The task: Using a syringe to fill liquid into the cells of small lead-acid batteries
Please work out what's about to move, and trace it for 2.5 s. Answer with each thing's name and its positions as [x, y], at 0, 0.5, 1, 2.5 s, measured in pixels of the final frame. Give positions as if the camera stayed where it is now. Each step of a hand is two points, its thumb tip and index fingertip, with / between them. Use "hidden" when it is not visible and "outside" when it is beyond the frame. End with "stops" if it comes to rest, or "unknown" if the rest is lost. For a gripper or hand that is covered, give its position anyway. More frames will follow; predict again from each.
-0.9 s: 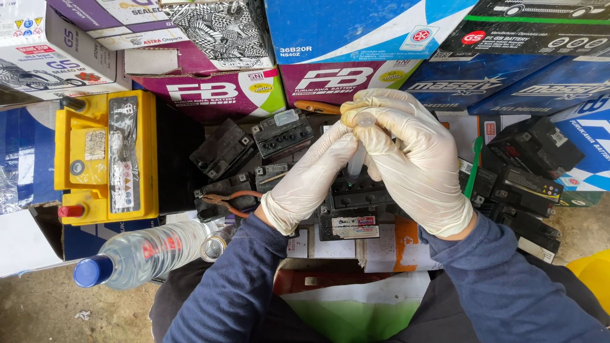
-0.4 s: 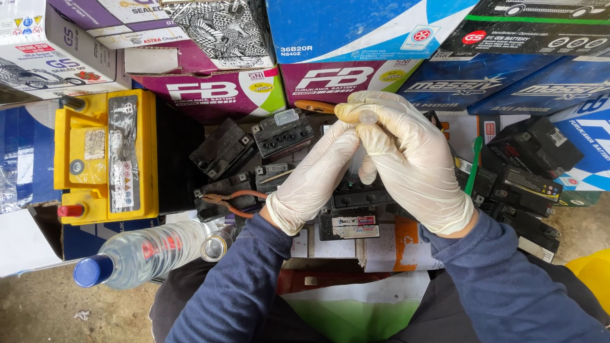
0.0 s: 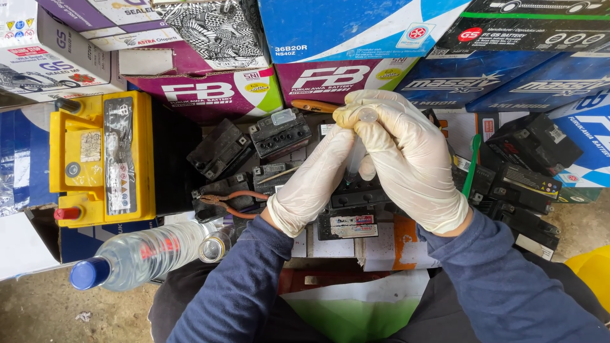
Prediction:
left hand: [354, 132]/[366, 144] [349, 134]/[365, 105] [354, 140]/[361, 113] [361, 137]/[382, 122]
right hand: [363, 120]/[344, 113] [359, 117]/[346, 115] [371, 106]/[354, 107] [374, 108]/[358, 103]

